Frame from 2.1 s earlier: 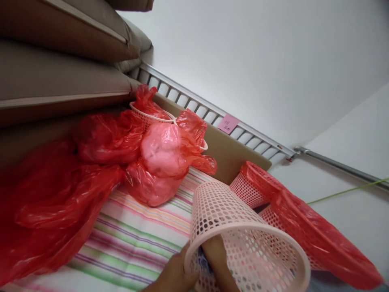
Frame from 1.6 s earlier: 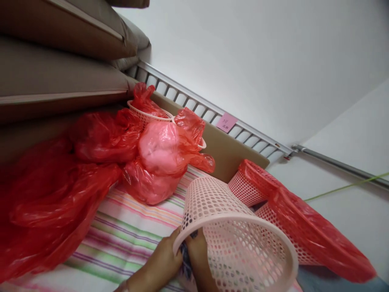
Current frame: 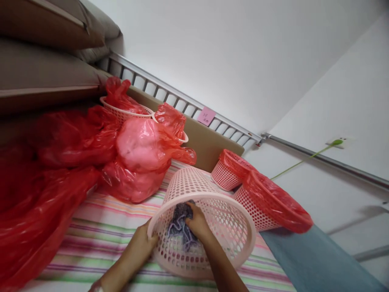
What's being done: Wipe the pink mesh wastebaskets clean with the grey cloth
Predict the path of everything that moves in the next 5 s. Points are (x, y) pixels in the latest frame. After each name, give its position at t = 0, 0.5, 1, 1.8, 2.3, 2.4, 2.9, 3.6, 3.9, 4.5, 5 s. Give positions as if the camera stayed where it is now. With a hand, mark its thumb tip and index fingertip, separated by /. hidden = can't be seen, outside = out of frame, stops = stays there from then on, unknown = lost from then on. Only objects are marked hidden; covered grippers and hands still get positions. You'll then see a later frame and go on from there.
pink mesh wastebasket: (199, 219) (203, 220) (202, 219) (205, 222) (207, 224) (208, 223) (209, 223) (214, 230) (211, 228) (200, 217) (208, 225)
grey cloth: (182, 224) (184, 223) (185, 219) (180, 233) (176, 236) (185, 231) (175, 239) (188, 245) (178, 249) (186, 228) (177, 243)
left hand: (157, 234)/(165, 229) (157, 235)/(167, 226) (158, 233)/(166, 227) (159, 233)/(168, 216) (163, 243)/(171, 224) (163, 244)/(172, 220) (167, 241)/(173, 215) (171, 250)/(176, 223) (170, 249)/(181, 229) (154, 238)/(166, 217) (167, 248)/(178, 234)
right hand: (191, 219)/(188, 203) (185, 217)/(192, 204) (193, 219)/(188, 208) (177, 224)/(181, 220) (179, 239)/(180, 225) (188, 232)/(189, 221) (175, 217)/(178, 209) (190, 231)/(193, 222) (179, 224)/(184, 214) (188, 226)/(188, 216) (178, 224)/(181, 214)

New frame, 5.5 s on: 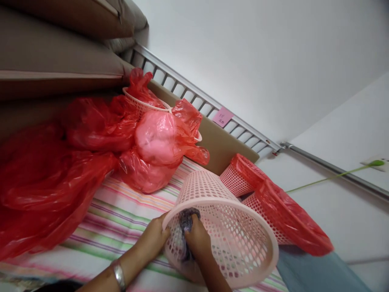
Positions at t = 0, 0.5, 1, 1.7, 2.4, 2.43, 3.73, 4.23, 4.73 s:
grey cloth: (187, 226) (185, 244) (174, 233) (180, 241) (191, 234) (190, 234) (180, 242) (191, 231) (181, 243)
left hand: (169, 228)/(180, 213) (176, 246)/(185, 226) (165, 232)/(177, 215) (176, 242)/(186, 226) (169, 234)/(174, 208) (170, 236)/(175, 209) (173, 242)/(184, 226) (169, 241)/(185, 222) unknown
right hand: (192, 230)/(192, 216) (187, 224)/(190, 216) (177, 218)/(180, 207) (182, 218)/(189, 206) (195, 224)/(196, 215) (193, 224)/(195, 215) (182, 221)/(186, 211) (194, 228)/(194, 217) (183, 220)/(184, 215)

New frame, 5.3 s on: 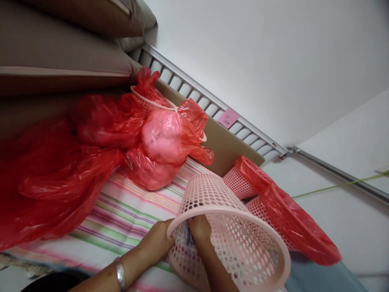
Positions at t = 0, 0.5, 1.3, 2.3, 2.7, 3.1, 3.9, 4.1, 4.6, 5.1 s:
pink mesh wastebasket: (224, 232) (222, 232) (224, 233) (222, 234) (218, 226) (216, 227) (217, 227) (218, 224) (220, 226) (220, 227)
grey cloth: (188, 232) (186, 230) (190, 220) (183, 238) (186, 214) (185, 217) (185, 216) (187, 212) (187, 226) (186, 225)
left hand: (171, 238)/(187, 227) (174, 242)/(181, 239) (169, 236)/(181, 229) (171, 239)/(179, 239) (164, 227)/(176, 223) (165, 223)/(171, 224) (163, 233)/(173, 233) (165, 233)/(174, 232) (174, 234)/(180, 233) (170, 231)/(178, 228)
right hand: (193, 216)/(194, 210) (190, 216)/(191, 210) (193, 206)/(193, 206) (187, 240)/(186, 227) (190, 198)/(190, 196) (187, 218)/(190, 207) (189, 205)/(191, 200) (190, 196)/(190, 194) (189, 225)/(191, 213) (189, 222)/(191, 211)

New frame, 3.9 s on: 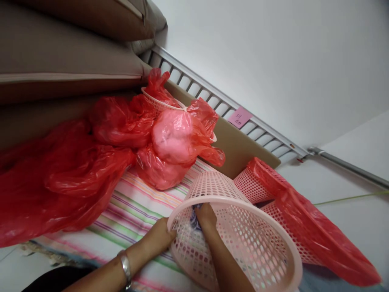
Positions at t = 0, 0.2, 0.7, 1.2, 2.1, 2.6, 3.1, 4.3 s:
grey cloth: (194, 217) (196, 214) (196, 228) (196, 227) (195, 248) (197, 225) (199, 220) (192, 212)
left hand: (173, 234)/(183, 234) (176, 234)/(184, 234) (184, 235)/(190, 235) (180, 232)/(188, 230) (181, 230)/(190, 226) (178, 227)/(186, 223) (183, 240)/(186, 242) (177, 223)/(180, 222)
right hand: (199, 207)/(200, 202) (200, 198)/(200, 196) (199, 228)/(201, 215) (199, 225)/(201, 213) (197, 252)/(200, 233) (200, 213)/(203, 206) (200, 206)/(202, 201) (195, 197)/(196, 195)

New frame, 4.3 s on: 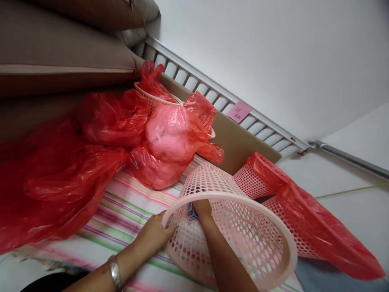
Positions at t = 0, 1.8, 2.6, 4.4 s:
pink mesh wastebasket: (225, 227) (230, 227) (233, 229) (231, 230)
grey cloth: (191, 211) (193, 259) (197, 215) (193, 230)
left hand: (174, 224)/(177, 223) (188, 241)/(185, 249) (182, 235)/(187, 234) (179, 241)/(188, 237)
right hand: (193, 195)/(195, 193) (195, 269)/(199, 245) (196, 196)/(199, 194) (195, 214)/(198, 207)

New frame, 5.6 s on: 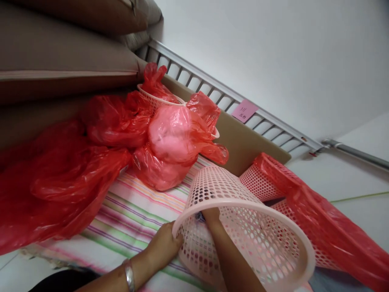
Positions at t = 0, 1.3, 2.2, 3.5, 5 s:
grey cloth: (199, 216) (198, 214) (194, 257) (193, 251) (190, 255)
left hand: (181, 236)/(190, 234) (174, 228)/(182, 229) (184, 240)/(186, 245) (181, 238)/(186, 241) (180, 237)/(182, 239)
right hand: (200, 196)/(201, 194) (200, 196)/(199, 192) (200, 270)/(201, 245) (198, 259)/(200, 236) (196, 268)/(198, 242)

